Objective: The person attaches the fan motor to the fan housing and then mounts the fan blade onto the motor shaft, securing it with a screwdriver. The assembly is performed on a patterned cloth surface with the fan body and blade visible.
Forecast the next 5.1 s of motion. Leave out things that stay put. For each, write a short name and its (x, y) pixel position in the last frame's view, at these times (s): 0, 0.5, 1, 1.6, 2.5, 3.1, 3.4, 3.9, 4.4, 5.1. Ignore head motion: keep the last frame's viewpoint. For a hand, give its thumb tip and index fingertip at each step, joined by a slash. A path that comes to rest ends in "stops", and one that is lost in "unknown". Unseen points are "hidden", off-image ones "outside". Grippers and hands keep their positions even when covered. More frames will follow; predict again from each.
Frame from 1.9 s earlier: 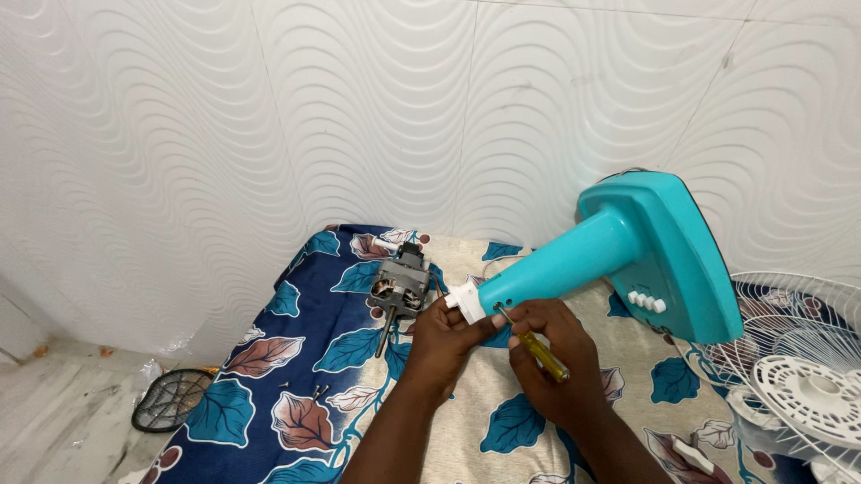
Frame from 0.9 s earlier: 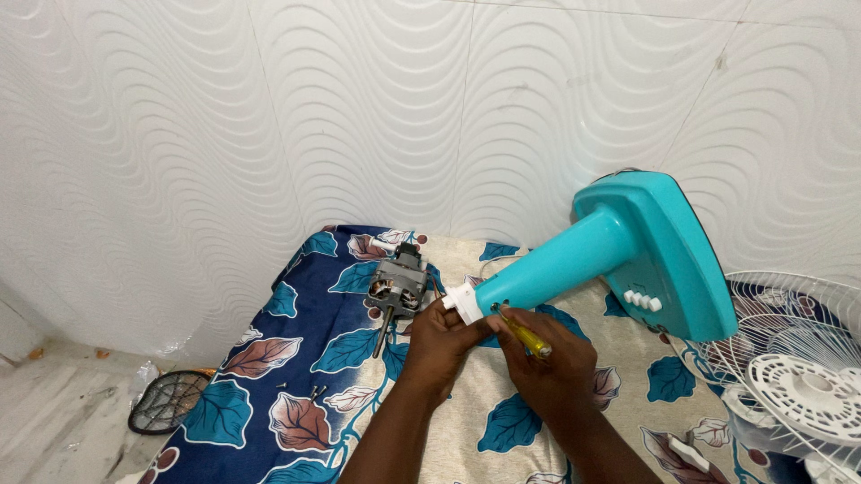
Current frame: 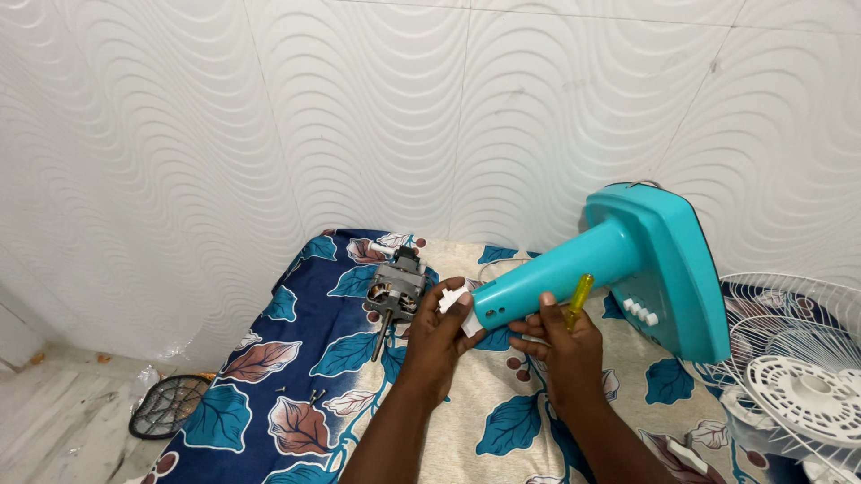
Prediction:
teal fan base with neck: (619, 255) (617, 253) (622, 267) (617, 265) (632, 277) stops
gray metal fan motor: (396, 290) (396, 290) (396, 290) (396, 290) (396, 290) (396, 290) (396, 290) (400, 282) (396, 281) (381, 275)
yellow-handled screwdriver: (577, 302) (595, 298) (600, 306) (600, 301) (610, 310) stops
left hand: (467, 296)/(462, 281) (467, 304)/(464, 297) (489, 313)/(462, 277) (503, 333)/(465, 292) (489, 327)/(463, 274) (493, 321)/(463, 282) (465, 297)/(441, 280) (417, 285)/(386, 255) (418, 292)/(384, 265) (401, 280)/(365, 267)
right hand: (550, 295)/(536, 312) (541, 297)/(552, 288) (551, 292)/(559, 283) (548, 290)/(562, 282) (564, 290)/(567, 283) (559, 290)/(568, 288) (558, 288)/(567, 286) (559, 291)/(568, 292) stops

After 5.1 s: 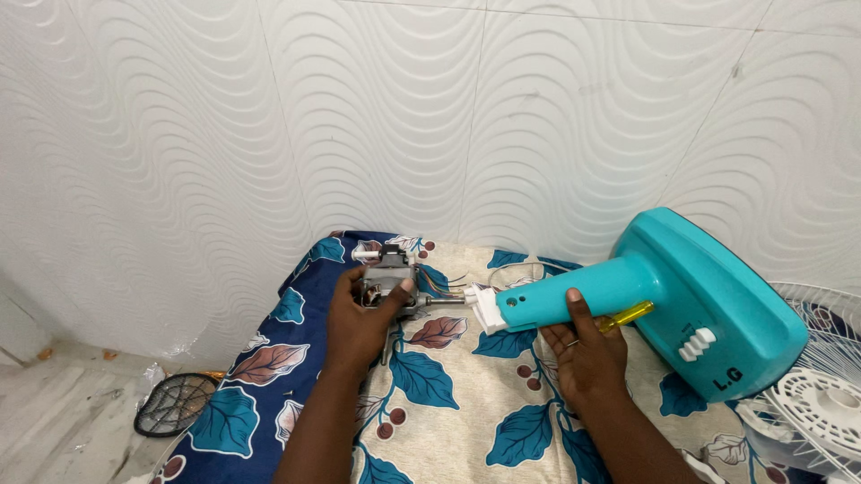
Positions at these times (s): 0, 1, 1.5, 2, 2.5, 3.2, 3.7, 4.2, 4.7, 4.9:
gray metal fan motor: (389, 280) (392, 280) (412, 287) (422, 293) (426, 292) (424, 282) (425, 285) (424, 286) (429, 296) (429, 298)
yellow-handled screwdriver: (624, 316) (629, 315) (614, 315) (621, 304) (627, 302) (616, 301) (619, 303) (621, 308) (608, 303) (603, 304)
left hand: (409, 286)/(372, 271) (423, 289)/(378, 278) (444, 305)/(396, 284) (420, 283)/(395, 288) (398, 273)/(390, 284) (416, 287)/(396, 272) (439, 316)/(392, 280) (440, 307)/(399, 258) (449, 327)/(409, 277) (452, 328)/(408, 276)
right hand: (573, 296)/(582, 298) (577, 294)/(585, 295) (562, 297)/(568, 297) (569, 292)/(576, 287) (580, 289)/(588, 298) (571, 294)/(577, 298) (580, 292)/(576, 295) (576, 294)/(572, 302) (586, 298)/(563, 313) (589, 306)/(562, 320)

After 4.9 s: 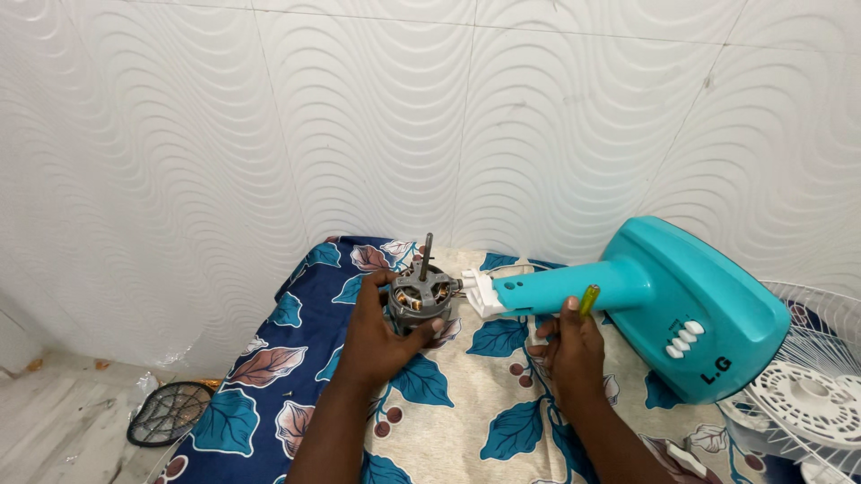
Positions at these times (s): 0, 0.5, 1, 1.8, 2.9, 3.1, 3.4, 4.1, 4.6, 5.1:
teal fan base with neck: (636, 285) (633, 285) (633, 285) (633, 285) (633, 285) (633, 285) (633, 285) (624, 290) (660, 297) (638, 291)
gray metal fan motor: (421, 297) (417, 297) (418, 296) (417, 290) (416, 294) (415, 298) (416, 310) (424, 315) (421, 324) (421, 324)
yellow-handled screwdriver: (588, 301) (551, 300) (508, 376) stops
left hand: (443, 325)/(401, 277) (440, 320)/(396, 275) (440, 322)/(395, 273) (429, 317)/(395, 272) (434, 336)/(395, 285) (432, 336)/(395, 291) (417, 340)/(400, 291) (409, 336)/(403, 321) (547, 331)/(545, 315) (610, 400)/(612, 396)
right hand: (574, 303)/(550, 318) (545, 308)/(535, 318) (522, 321)/(521, 345) (546, 315)/(531, 347) (551, 311)/(535, 339) (552, 313)/(536, 334) (546, 315)/(536, 338) (552, 316)/(539, 341) (594, 354)/(594, 369) (626, 370)/(620, 386)

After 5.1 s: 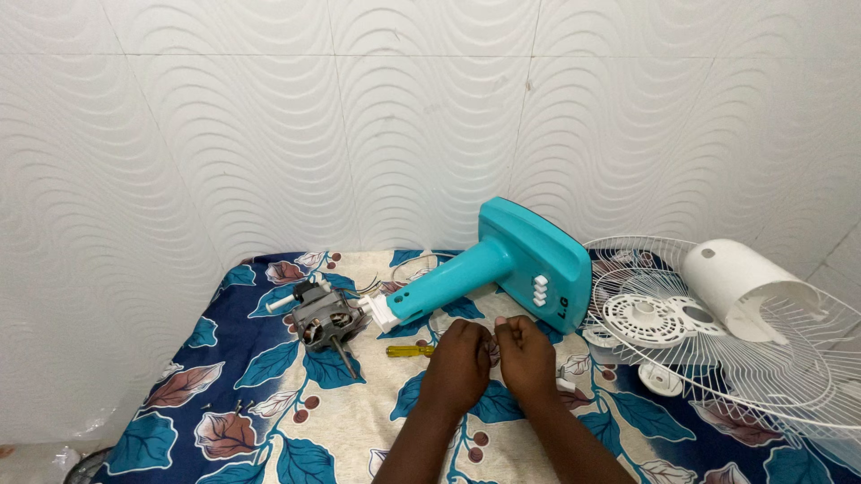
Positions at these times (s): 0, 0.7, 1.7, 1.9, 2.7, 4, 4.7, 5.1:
round white slotted motor cover: (642, 317) (642, 317) (650, 309) (652, 310) (668, 291) (490, 279) (398, 337) (358, 346)
left hand: (483, 346)/(486, 343) (570, 315)/(568, 305) (645, 333)/(635, 312) (648, 339)/(634, 317) (636, 307)/(655, 277) (453, 275)/(449, 268) (361, 337)/(354, 314) (312, 346)/(310, 327)
right hand: (498, 322)/(498, 337) (576, 309)/(581, 313) (645, 332)/(668, 301) (644, 339)/(664, 312) (700, 290)/(718, 278) (530, 273)/(532, 259) (426, 335)/(427, 320) (382, 342)/(385, 309)

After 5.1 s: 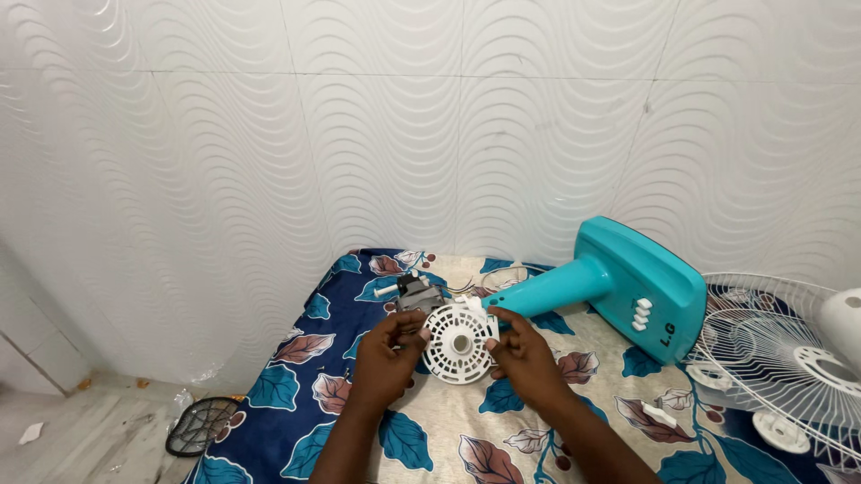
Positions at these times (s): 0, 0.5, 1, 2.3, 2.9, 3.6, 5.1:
teal fan base with neck: (596, 278) (596, 278) (596, 278) (596, 278) (596, 278) (596, 278) (580, 271)
gray metal fan motor: (420, 296) (419, 303) (424, 304) (427, 313) (422, 308) (418, 305) (425, 323)
round white slotted motor cover: (460, 343) (454, 355) (454, 351) (416, 311) (417, 312) (412, 306) (419, 318)
left hand: (424, 336)/(421, 319) (411, 317)/(397, 300) (412, 307)/(404, 303) (388, 309)/(395, 313) (386, 306)/(394, 314) (386, 308)/(392, 300) (408, 304)/(401, 292)
right hand: (486, 343)/(488, 312) (482, 351)/(482, 322) (481, 347)/(482, 322) (431, 353)/(449, 305) (463, 322)/(463, 293) (424, 343)/(451, 289) (444, 340)/(459, 291)

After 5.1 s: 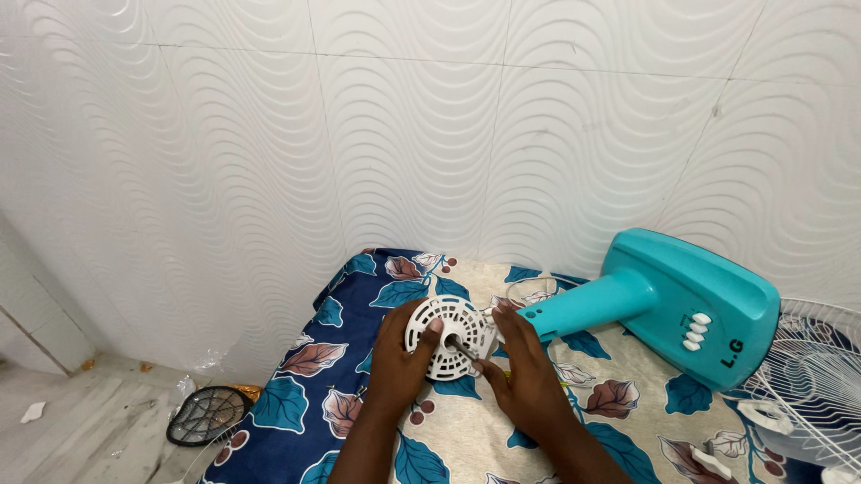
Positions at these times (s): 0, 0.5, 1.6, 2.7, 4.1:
gray metal fan motor: (453, 342) (437, 333) (430, 330) (444, 332) (444, 347)
round white slotted motor cover: (448, 337) (436, 330) (432, 329) (444, 332) (443, 339)
left hand: (437, 321)/(428, 305) (419, 311)/(415, 302) (410, 309)/(412, 306) (420, 319)/(424, 312) (429, 329)/(425, 305)
right hand: (476, 365)/(495, 309) (500, 348)/(494, 304) (492, 351)/(510, 308) (456, 389)/(491, 312) (450, 384)/(479, 315)

